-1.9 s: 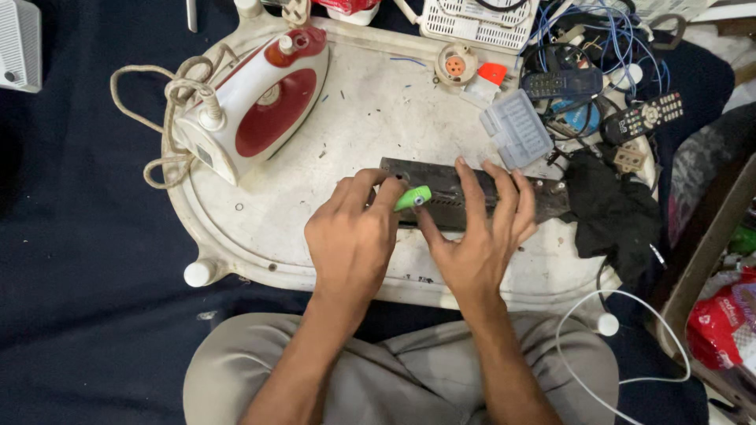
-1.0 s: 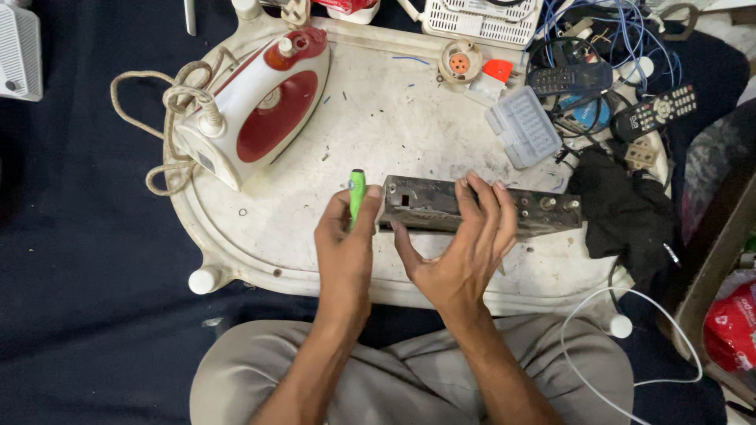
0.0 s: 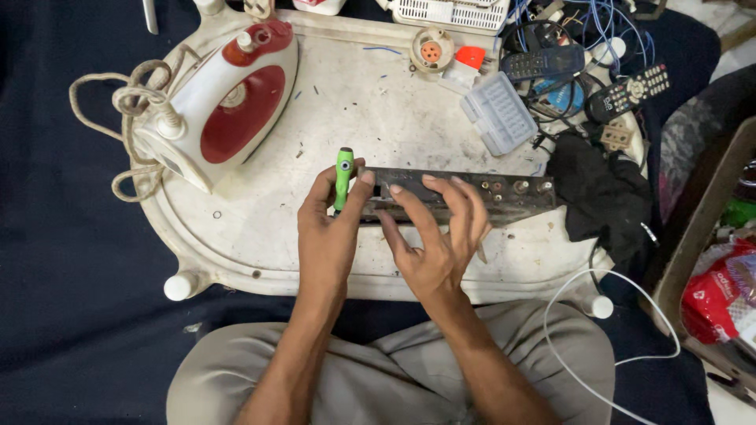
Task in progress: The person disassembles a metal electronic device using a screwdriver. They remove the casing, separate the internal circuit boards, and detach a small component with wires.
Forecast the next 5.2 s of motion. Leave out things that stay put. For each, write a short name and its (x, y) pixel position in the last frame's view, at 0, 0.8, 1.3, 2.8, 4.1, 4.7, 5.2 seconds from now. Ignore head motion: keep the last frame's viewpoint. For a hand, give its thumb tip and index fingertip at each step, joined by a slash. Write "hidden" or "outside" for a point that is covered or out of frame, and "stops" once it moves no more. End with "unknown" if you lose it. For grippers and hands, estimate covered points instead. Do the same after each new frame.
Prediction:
green-handled screwdriver: (343, 181) (332, 171) (342, 168) (305, 169) (344, 168) (353, 174) (375, 172)
dark metal set-top box: (455, 198) (451, 182) (457, 176) (443, 170) (448, 179) (448, 185) (462, 194)
left hand: (367, 179)/(363, 167) (349, 175)/(357, 164) (368, 175)/(365, 152) (353, 163)/(346, 164) (388, 175)/(388, 157) (409, 194)/(402, 171) (430, 204)/(413, 180)
right hand: (386, 217)/(399, 193) (468, 195)/(535, 166) (486, 188)/(550, 149) (539, 179)/(525, 161) (498, 168)/(502, 153) (483, 172)/(460, 158) (433, 234)/(481, 165)

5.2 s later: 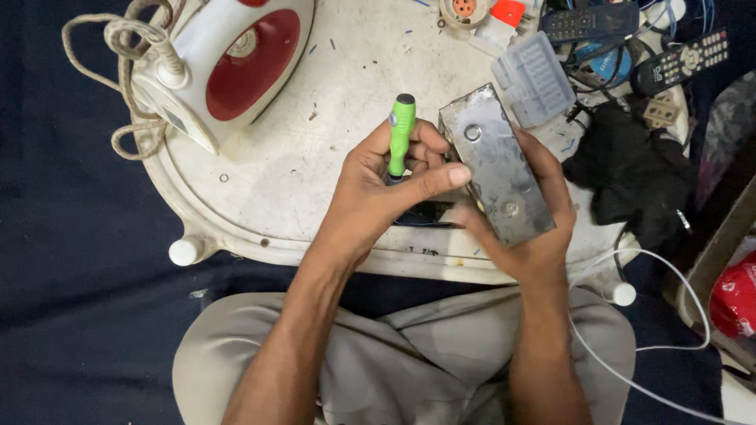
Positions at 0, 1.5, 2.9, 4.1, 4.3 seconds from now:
green-handled screwdriver: (400, 139) (465, 142) (677, 160) (630, 124) (644, 128)
dark metal set-top box: (496, 168) (501, 172) (471, 104) (458, 105) (472, 151)
left hand: (461, 178)/(443, 150) (503, 187)/(508, 118) (624, 201)/(688, 125) (619, 181)/(650, 112) (668, 197)/outside
right hand: (459, 211)/(519, 136) (457, 192)/(518, 146) (497, 172)/(515, 150) (504, 164)/(520, 148) (513, 165)/(517, 146)

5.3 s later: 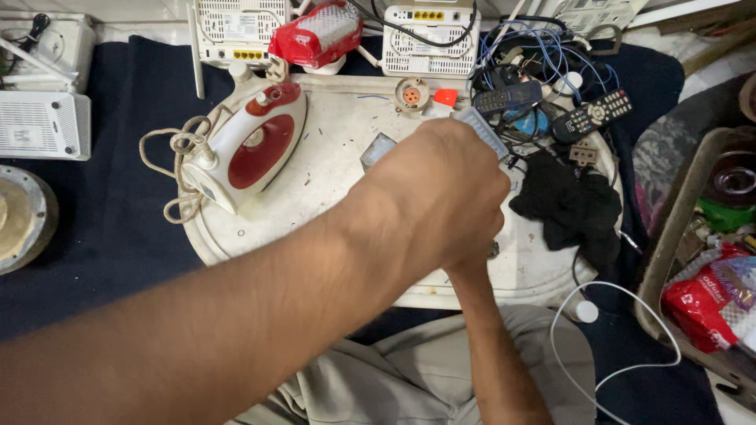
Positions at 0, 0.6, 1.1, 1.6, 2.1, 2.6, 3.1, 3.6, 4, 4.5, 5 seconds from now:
dark metal set-top box: (379, 153) (375, 162) (387, 162) (390, 165) (387, 163) (393, 172) (397, 172) (394, 170) (398, 169) (399, 167) (395, 159)
left hand: (445, 238)/(435, 227) (447, 268)/(456, 229) (465, 237)/(477, 209) (452, 262)/(468, 217) (460, 242)/(483, 202) (487, 228)/(504, 203) (474, 243)/(485, 213) (471, 253)/(469, 224) (482, 224)/(493, 205) (446, 251)/(468, 210) (466, 223)/(479, 201)
right hand: (429, 201)/(447, 186) (426, 228)/(444, 202) (442, 236)/(436, 207) (455, 237)/(448, 209) (450, 231)/(443, 207) (449, 240)/(443, 216) (448, 245)/(442, 223) (444, 261)/(438, 241) (436, 257)/(431, 239) (438, 233)/(435, 215) (466, 211)/(473, 191)

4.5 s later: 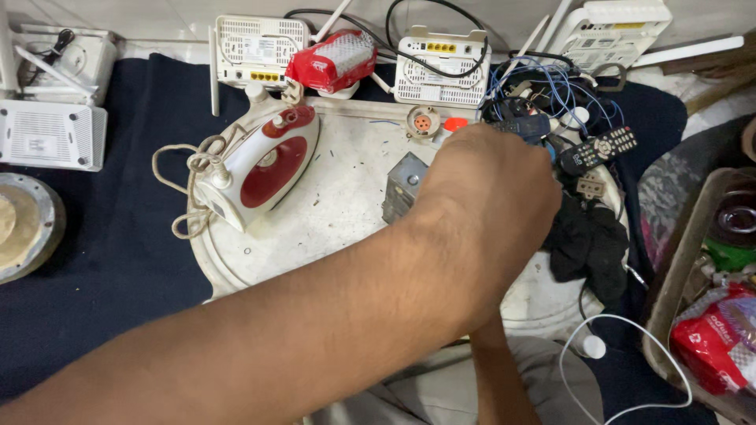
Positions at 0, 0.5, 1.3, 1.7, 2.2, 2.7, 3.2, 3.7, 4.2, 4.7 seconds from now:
green-handled screwdriver: hidden hidden hidden hidden (538, 155) (511, 163) (366, 162) (432, 192) (431, 189) (413, 185)
dark metal set-top box: (405, 187) (403, 179) (404, 166) (404, 159) (414, 162) (406, 172) (432, 194) (437, 194) (438, 195) (427, 193)
left hand: (456, 275)/(478, 234) (475, 248)/(488, 226) (457, 215)/(468, 201) (500, 205)/(515, 185) (494, 194)/(520, 135) (491, 193)/(488, 162) (399, 175)/(386, 160) (441, 215)/(420, 183) (440, 211)/(423, 176) (425, 207)/(416, 164)
right hand: (443, 252)/(440, 234) (472, 233)/(479, 212) (463, 223)/(466, 210) (467, 225)/(472, 224) (470, 215)/(479, 192) (457, 218)/(463, 196) (464, 207)/(455, 193) (464, 211)/(466, 196) (536, 198)/(529, 188) (487, 283)/(490, 278)

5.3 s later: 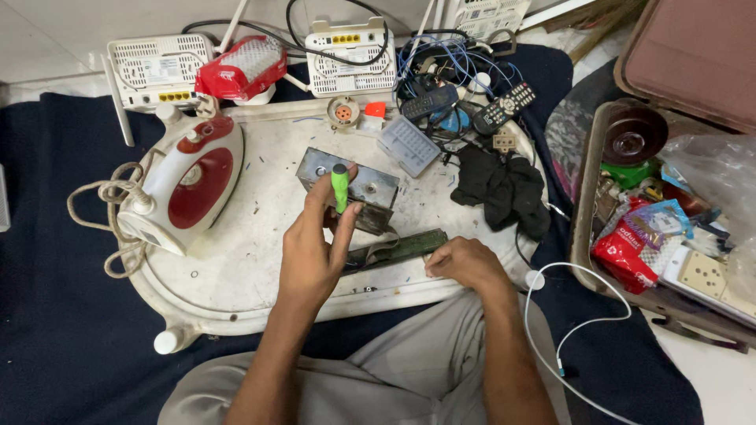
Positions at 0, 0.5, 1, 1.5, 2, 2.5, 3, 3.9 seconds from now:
green-handled screwdriver: (340, 190) (338, 188) (274, 191) (263, 220) (294, 196) (256, 188) (300, 198) (317, 193)
dark metal set-top box: (351, 192) (349, 190) (355, 194) (371, 170) (374, 175) (345, 200) (347, 196) (343, 194)
narrow front panel with green circuit board: (396, 251) (396, 251) (396, 251) (396, 251) (342, 267) (324, 302) (327, 290) (355, 277)
left hand: (358, 207)/(335, 169) (354, 208)/(336, 172) (303, 203)/(284, 172) (283, 219)/(278, 213) (317, 208)/(307, 201) (290, 206)/(279, 179) (334, 213)/(318, 187) (345, 207)/(329, 181)
right hand: (429, 273)/(432, 267) (390, 261)/(408, 188) (364, 237)/(379, 206) (362, 233)/(374, 203) (391, 210)/(378, 193) (389, 210)/(358, 211) (394, 203)/(363, 206) (395, 197)/(357, 215)

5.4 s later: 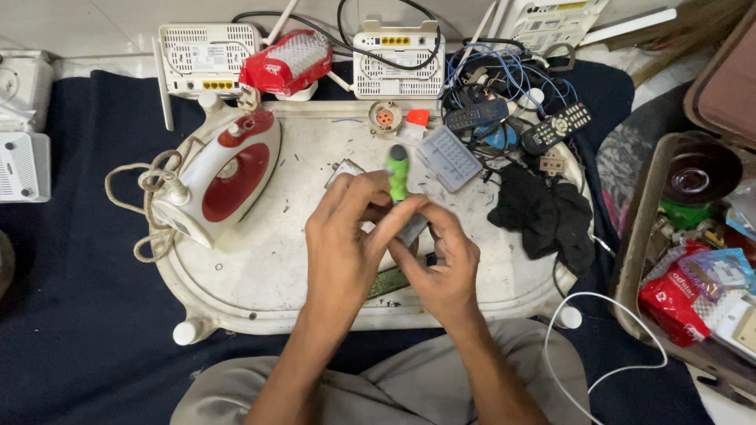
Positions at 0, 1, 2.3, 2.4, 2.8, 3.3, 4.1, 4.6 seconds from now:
green-handled screwdriver: (398, 175) (426, 180) (417, 190) (422, 180) (404, 189) (413, 185) (368, 194) (394, 174)
dark metal set-top box: (378, 205) (366, 204) (378, 174) (379, 174) (383, 185) (385, 188) (393, 191) (387, 198)
left hand: (415, 202)/(393, 180) (434, 212)/(398, 200) (436, 208)/(428, 182) (423, 207)/(428, 177) (425, 197)/(404, 182) (422, 202)/(407, 175) (413, 187)/(385, 176) (415, 194)/(392, 181)
right hand: (394, 242)/(418, 201) (403, 232)/(411, 217) (408, 225)/(417, 195) (410, 226)/(425, 191) (405, 230)/(421, 198) (405, 232)/(430, 184) (400, 225)/(419, 181) (396, 233)/(417, 192)

